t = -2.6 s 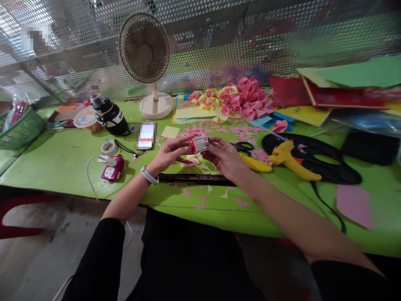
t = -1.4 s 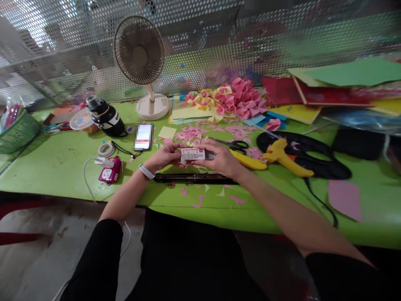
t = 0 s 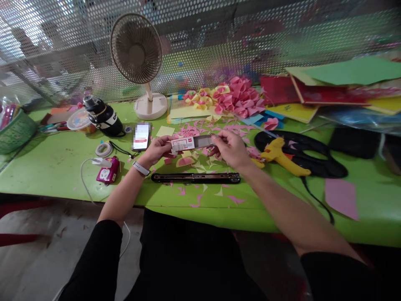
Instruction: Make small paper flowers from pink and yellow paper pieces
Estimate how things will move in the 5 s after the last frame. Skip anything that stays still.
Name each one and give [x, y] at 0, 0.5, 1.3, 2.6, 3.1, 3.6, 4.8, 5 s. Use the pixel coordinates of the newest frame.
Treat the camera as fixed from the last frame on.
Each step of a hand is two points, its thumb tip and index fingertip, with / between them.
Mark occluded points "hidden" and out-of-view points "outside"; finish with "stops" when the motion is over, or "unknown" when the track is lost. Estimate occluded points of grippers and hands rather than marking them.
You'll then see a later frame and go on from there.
small red and white staple box: [184, 145] [183, 144] [188, 154] [183, 150] [183, 150] [184, 150] [190, 147] [191, 148]
left hand: [177, 145]/[177, 141] [172, 142]/[176, 141] [192, 157]/[192, 149] [182, 151]/[186, 143] [182, 150]/[186, 144] [186, 149]/[187, 144] [190, 149]/[189, 143] [190, 150]/[191, 143]
right hand: [208, 136]/[216, 143] [210, 135]/[216, 143] [198, 152]/[200, 156] [212, 149]/[204, 131] [204, 157]/[200, 144] [205, 149]/[203, 146] [204, 146]/[212, 119] [203, 145]/[200, 128]

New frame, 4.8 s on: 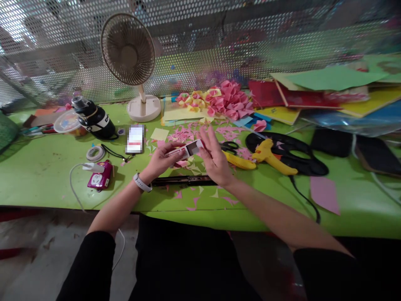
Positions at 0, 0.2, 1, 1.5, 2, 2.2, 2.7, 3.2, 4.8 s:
small red and white staple box: [185, 150] [186, 151] [181, 157] [184, 158] [187, 159] [185, 161] [188, 153] [182, 149] [166, 136]
black-handled scissors: [228, 146] [228, 146] [228, 146] [228, 146] [228, 146] [228, 146] [228, 146] [228, 146] [218, 150]
left hand: [185, 152]/[184, 146] [186, 153]/[186, 146] [176, 147]/[178, 148] [182, 150]/[185, 147] [185, 151]/[191, 157] [186, 152]/[191, 158] [185, 152]/[191, 153] [184, 150]/[184, 150] [170, 142]/[169, 138]
right hand: [200, 149]/[207, 123] [198, 148]/[195, 131] [190, 158]/[185, 142] [193, 155]/[185, 140] [195, 154]/[187, 140] [191, 159]/[183, 143] [193, 148]/[191, 143] [192, 154]/[197, 163] [216, 151]/[222, 148]

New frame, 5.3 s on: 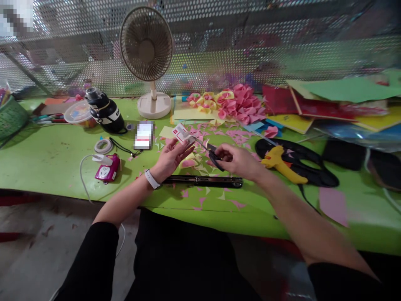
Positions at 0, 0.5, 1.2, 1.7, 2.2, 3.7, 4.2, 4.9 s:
small red and white staple box: [183, 135] [184, 135] [177, 131] [167, 130] [161, 122] stops
black-handled scissors: [211, 154] [211, 155] [228, 145] [238, 140] [231, 137] [238, 142] stops
strip of metal staples: hidden hidden hidden hidden hidden [207, 161] [182, 172] [223, 166]
left hand: [186, 142]/[186, 136] [187, 143]/[188, 137] [180, 137]/[179, 135] [168, 133]/[166, 133] [160, 122]/[160, 125] [209, 165]/[203, 166] [183, 169]/[182, 173] [181, 181]/[182, 173]
right hand: [207, 164]/[214, 159] [208, 164]/[213, 163] [220, 143]/[228, 145] [237, 146]/[243, 144] [229, 143]/[228, 143] [209, 167]/[206, 164] [185, 174]/[183, 171] [227, 170]/[217, 166]

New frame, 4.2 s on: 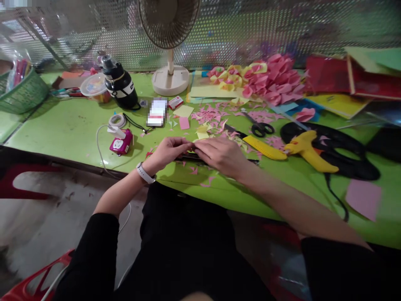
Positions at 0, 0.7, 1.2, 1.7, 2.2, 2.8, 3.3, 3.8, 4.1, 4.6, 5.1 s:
black stapler: [197, 159] [210, 159] [215, 158] [215, 158] [216, 157] [215, 157] [209, 156] stops
strip of metal staples: [193, 146] [238, 143] [235, 157] [235, 156] [235, 157] [236, 156] [258, 156] [251, 156] [253, 153] [257, 155] [249, 156]
left hand: [195, 143]/[193, 148] [191, 155]/[192, 149] [217, 163]/[222, 155] [217, 163]/[224, 155] [216, 164]/[224, 155] [216, 164]/[223, 155] [234, 165]/[239, 158] [244, 159]/[243, 160] [248, 156]/[244, 157] [254, 161]/[251, 160] [241, 154]/[241, 151]
right hand: [196, 148]/[194, 146] [243, 147]/[232, 143] [255, 157]/[244, 162] [255, 157]/[244, 162] [255, 158]/[245, 160] [251, 159]/[244, 159] [273, 158]/[270, 159] [261, 158]/[259, 160] [262, 157]/[258, 158] [266, 159]/[262, 153] [259, 157]/[251, 155]

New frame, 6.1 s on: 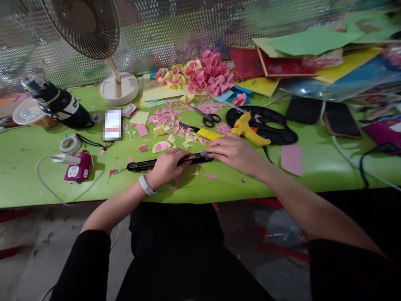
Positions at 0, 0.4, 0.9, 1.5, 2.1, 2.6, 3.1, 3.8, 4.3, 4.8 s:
black stapler: [170, 161] [170, 161] [170, 161] [171, 161] [175, 162] [171, 163] [172, 163] [190, 158] [199, 157] [201, 156]
left hand: [189, 162]/[191, 155] [189, 162]/[191, 155] [189, 162]/[191, 155] [189, 162]/[191, 155] [153, 168]/[151, 149] [142, 173]/[142, 163] [139, 168]/[145, 160] [207, 149]/[196, 153] [215, 152]/[213, 155] [211, 153]/[214, 149]

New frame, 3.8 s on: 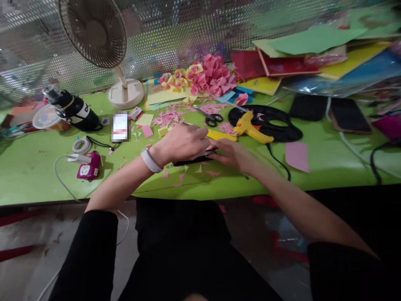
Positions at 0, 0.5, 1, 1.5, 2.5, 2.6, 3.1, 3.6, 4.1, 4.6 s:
black stapler: [194, 156] [203, 156] [205, 154] [208, 152] [200, 154] [201, 153] [196, 158] stops
yellow-handled knife: [220, 135] [220, 135] [220, 135] [220, 135] [208, 130] [208, 121] [204, 118] [194, 121] stops
pink and yellow paper petal: [166, 147] [166, 147] [166, 147] [166, 147] [166, 147] [166, 147] [166, 147] [167, 147] [165, 147] [169, 139]
left hand: [209, 145]/[199, 150] [218, 150]/[216, 153] [214, 150]/[217, 146] [221, 154]/[217, 143] [193, 160]/[186, 155] [194, 160]/[187, 157] [164, 144]/[159, 142] [167, 145]/[161, 148] [165, 144]/[160, 146] [169, 142]/[166, 144]
right hand: [208, 154]/[203, 147] [210, 153]/[210, 152] [208, 153]/[212, 152] [210, 154]/[210, 144] [211, 135]/[206, 127] [211, 128]/[208, 121] [204, 126]/[204, 124] [168, 143]/[177, 141] [169, 150]/[169, 142] [174, 141]/[175, 133]

